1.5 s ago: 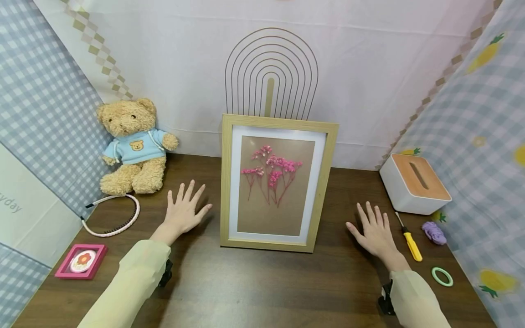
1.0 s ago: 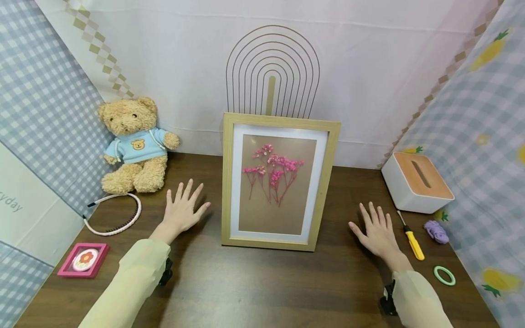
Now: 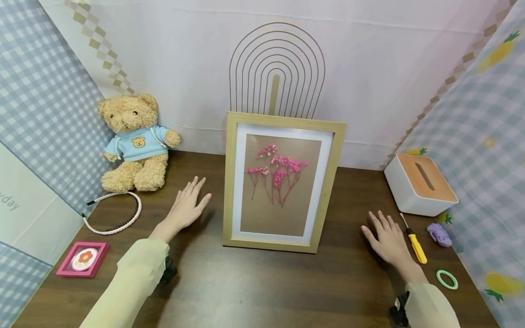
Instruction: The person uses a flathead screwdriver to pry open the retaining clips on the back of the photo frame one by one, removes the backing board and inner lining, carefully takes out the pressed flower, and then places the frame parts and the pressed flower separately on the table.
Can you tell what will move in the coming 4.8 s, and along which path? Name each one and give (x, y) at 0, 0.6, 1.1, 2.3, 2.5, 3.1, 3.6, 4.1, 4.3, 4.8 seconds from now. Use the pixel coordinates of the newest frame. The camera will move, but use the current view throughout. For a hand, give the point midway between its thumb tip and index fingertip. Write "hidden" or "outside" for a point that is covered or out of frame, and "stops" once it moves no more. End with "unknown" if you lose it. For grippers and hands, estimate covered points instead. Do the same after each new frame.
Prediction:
wooden photo frame: (279, 186) (279, 186) (280, 187) (287, 189) (283, 207) (273, 232) stops
left hand: (210, 186) (233, 180) (237, 183) (238, 190) (238, 198) (233, 215) (234, 219) stops
right hand: (367, 218) (334, 190) (326, 188) (330, 197) (328, 203) (319, 221) (318, 225) stops

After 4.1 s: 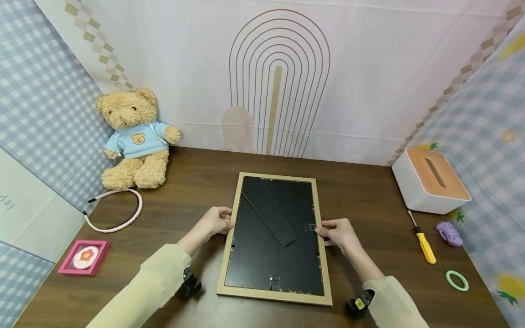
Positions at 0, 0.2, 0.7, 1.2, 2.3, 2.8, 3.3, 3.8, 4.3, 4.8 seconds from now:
yellow-handled flathead screwdriver: (422, 238) (422, 238) (422, 238) (421, 237) (365, 220) (320, 222) (287, 229) (271, 240) (263, 244) (258, 246)
right hand: (320, 227) (319, 228) (322, 228) (410, 229) (368, 221) (324, 225) (291, 232) (276, 242) (268, 245) (263, 247)

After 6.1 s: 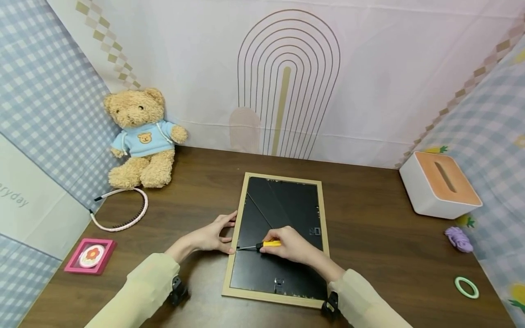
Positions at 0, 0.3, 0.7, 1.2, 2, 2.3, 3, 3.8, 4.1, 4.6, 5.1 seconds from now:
yellow-handled flathead screwdriver: (263, 245) (264, 246) (261, 241) (253, 236) (241, 241) (259, 238) (256, 234) (252, 229) (275, 219) (271, 203) (268, 196)
left hand: (238, 230) (238, 230) (239, 230) (238, 230) (240, 232) (238, 230) (240, 236) (238, 229) (238, 229) (242, 208) (248, 201)
right hand: (264, 249) (264, 249) (261, 245) (255, 240) (246, 234) (259, 240) (231, 229) (253, 231) (276, 220) (271, 204) (269, 197)

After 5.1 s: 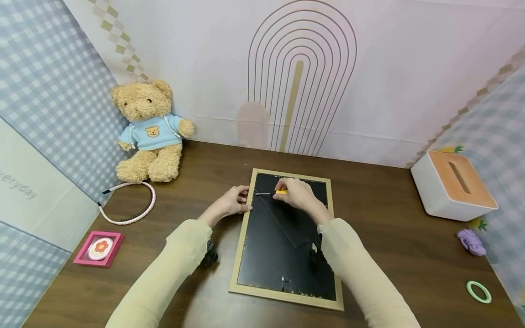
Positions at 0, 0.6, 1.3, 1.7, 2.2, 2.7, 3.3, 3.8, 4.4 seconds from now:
right hand: (277, 195) (278, 193) (278, 194) (278, 194) (274, 193) (273, 194) (271, 194) (264, 189) (251, 183)

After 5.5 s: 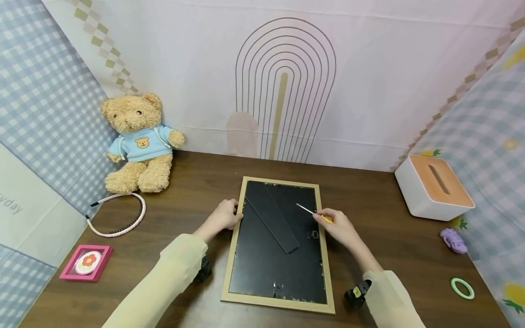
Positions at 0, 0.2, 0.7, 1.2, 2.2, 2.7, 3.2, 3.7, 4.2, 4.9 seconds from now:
wooden photo frame: (280, 239) (280, 238) (282, 241) (282, 241) (296, 233) (297, 226) (297, 226) (296, 229) stops
yellow-handled flathead screwdriver: (320, 216) (325, 215) (342, 221) (343, 220) (347, 221) (337, 216) (325, 216) (311, 218) (282, 224) (266, 221)
left hand: (243, 210) (243, 211) (238, 218) (240, 221) (254, 246) (267, 256) (241, 206) (241, 219) stops
right hand: (316, 214) (321, 215) (337, 220) (339, 219) (338, 217) (333, 215) (322, 215) (306, 218) (278, 224) (262, 223)

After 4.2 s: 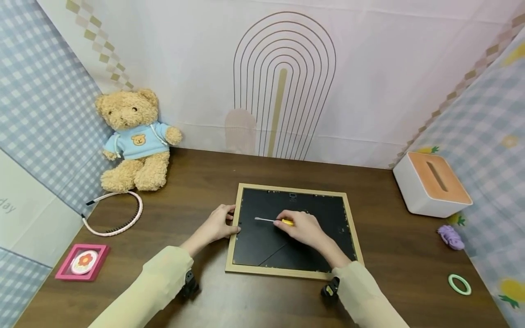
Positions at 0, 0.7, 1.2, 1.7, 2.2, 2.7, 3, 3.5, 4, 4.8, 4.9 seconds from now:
yellow-handled flathead screwdriver: (281, 221) (265, 219) (263, 217) (262, 218) (245, 217) (245, 217) (246, 217) (246, 216) (283, 217) (307, 229) (306, 228)
left hand: (239, 217) (239, 218) (240, 218) (240, 219) (239, 218) (239, 222) (237, 217) (239, 218) (239, 219) (250, 187) (249, 187)
right hand: (278, 222) (261, 221) (259, 219) (256, 219) (249, 213) (234, 207) (230, 207) (250, 214) (279, 218) (302, 230) (300, 230)

